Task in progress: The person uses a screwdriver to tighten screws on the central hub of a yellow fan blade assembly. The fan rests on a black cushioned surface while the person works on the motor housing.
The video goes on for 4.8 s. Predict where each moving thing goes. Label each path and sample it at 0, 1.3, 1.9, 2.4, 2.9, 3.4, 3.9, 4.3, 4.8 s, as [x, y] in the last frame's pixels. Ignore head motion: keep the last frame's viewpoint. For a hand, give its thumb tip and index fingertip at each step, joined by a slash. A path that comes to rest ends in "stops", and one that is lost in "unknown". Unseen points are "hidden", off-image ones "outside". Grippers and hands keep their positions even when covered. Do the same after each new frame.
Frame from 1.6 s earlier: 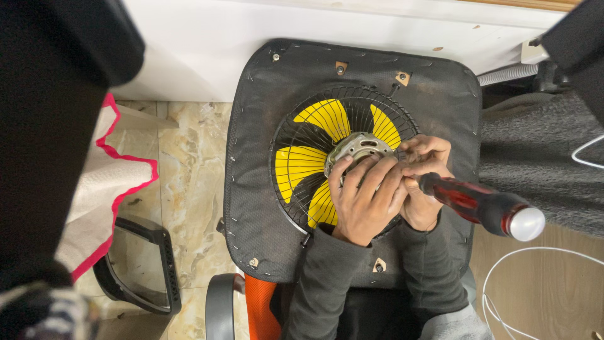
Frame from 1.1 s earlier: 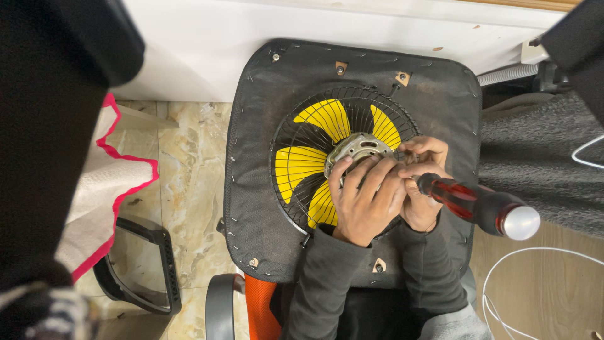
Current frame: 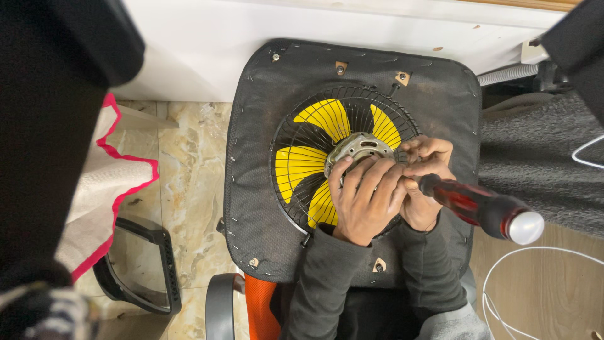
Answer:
red and black screwdriver: [457, 197] [456, 196] [456, 191] [460, 201] [459, 202] [500, 199] [484, 131] [483, 114] [487, 114]
left hand: [403, 176]/[397, 166] [400, 176]/[397, 168] [399, 175]/[397, 169] [401, 175]/[398, 169] [400, 175]/[398, 166] [391, 188]/[402, 175] [365, 174]/[361, 153] [340, 196]/[329, 171] [320, 180]/[324, 163]
right hand: [406, 187]/[407, 175] [404, 184]/[404, 176] [403, 182]/[402, 174] [404, 188]/[402, 176] [403, 186]/[407, 177] [431, 179]/[427, 178] [461, 152]/[449, 155] [464, 142]/[452, 148] [464, 141]/[451, 147]

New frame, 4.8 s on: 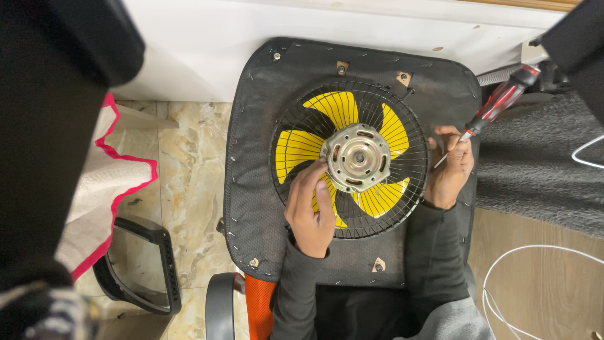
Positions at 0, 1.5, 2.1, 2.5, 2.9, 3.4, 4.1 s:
red and black screwdriver: [486, 114] [473, 113] [538, 156] [531, 187] [497, 199] [487, 221] [499, 207]
yellow-bladed fan with wire guard and motor: [351, 159] [356, 168] [370, 182] stops
left hand: [320, 181]/[323, 164] [307, 164]/[286, 140] [365, 191]/[363, 172] [386, 190]/[397, 174] [387, 191]/[390, 186] [379, 208]/[385, 200] [373, 203]/[385, 192]
right hand: [463, 141]/[450, 148] [459, 145]/[445, 151] [503, 182]/[489, 189] [468, 208]/[461, 217] [441, 212]/[423, 211] [430, 220]/[415, 214] [428, 209]/[418, 204]

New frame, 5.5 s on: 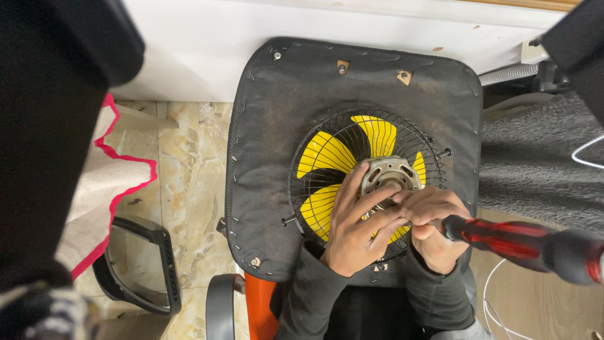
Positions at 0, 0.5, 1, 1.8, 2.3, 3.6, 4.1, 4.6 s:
red and black screwdriver: [489, 237] [464, 239] [461, 243] [491, 235] [477, 248] [475, 242] [475, 243] [484, 241]
right hand: [419, 235]/[416, 221] [401, 225]/[405, 214] [402, 226]/[409, 219] [418, 232]/[416, 221] [409, 239]/[406, 224] [410, 235]/[408, 221] [413, 232]/[417, 220] [413, 235]/[409, 221]

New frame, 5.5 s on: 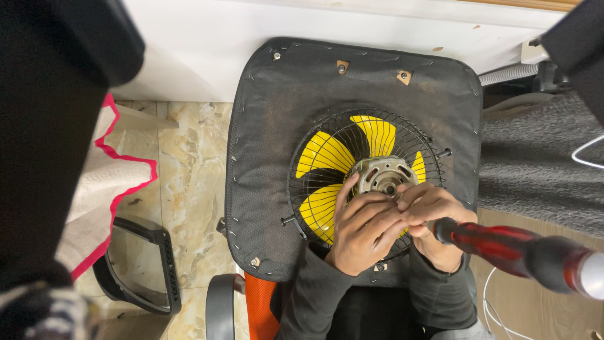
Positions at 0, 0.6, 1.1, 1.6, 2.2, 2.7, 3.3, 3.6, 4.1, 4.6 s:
red and black screwdriver: [484, 241] [460, 249] [484, 248] [488, 248] [474, 259] [514, 206] [513, 191] [513, 192] [501, 209] [493, 197]
left hand: [404, 218]/[403, 211] [394, 217]/[405, 212] [398, 219]/[404, 216] [399, 217]/[405, 214] [401, 219]/[404, 213] [414, 218]/[411, 196] [415, 208]/[412, 187] [430, 190]/[422, 180] [425, 191]/[417, 186] [418, 190]/[424, 179]
right hand: [412, 232]/[410, 220] [404, 233]/[406, 222] [414, 236]/[411, 224] [412, 237]/[410, 224] [409, 239]/[412, 221] [444, 204]/[440, 204] [446, 187]/[442, 190] [439, 191]/[442, 186] [431, 200]/[429, 192] [434, 187]/[435, 186]

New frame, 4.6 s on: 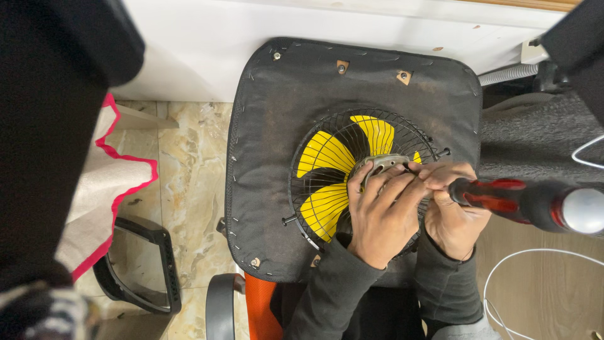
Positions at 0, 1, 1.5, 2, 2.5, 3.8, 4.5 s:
red and black screwdriver: [494, 196] [511, 199] [512, 193] [512, 188] [517, 188] [496, 212] [508, 198]
right hand: [435, 186]/[436, 186] [441, 197]/[434, 187] [437, 189]/[437, 187] [430, 188]/[435, 184] [439, 190]/[437, 181] [429, 199]/[431, 189] [438, 196]/[433, 186]

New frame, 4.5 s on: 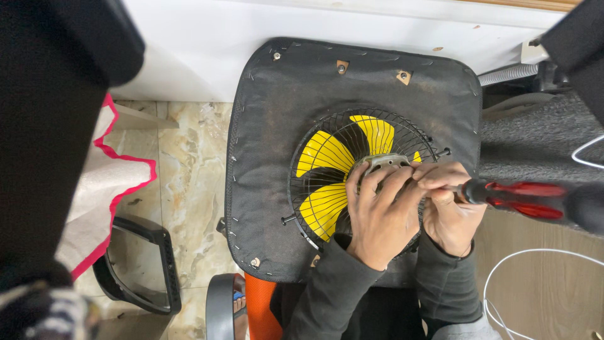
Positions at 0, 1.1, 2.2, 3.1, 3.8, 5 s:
red and black screwdriver: [508, 197] [511, 195] [519, 203] [508, 189] [500, 193] [518, 188]

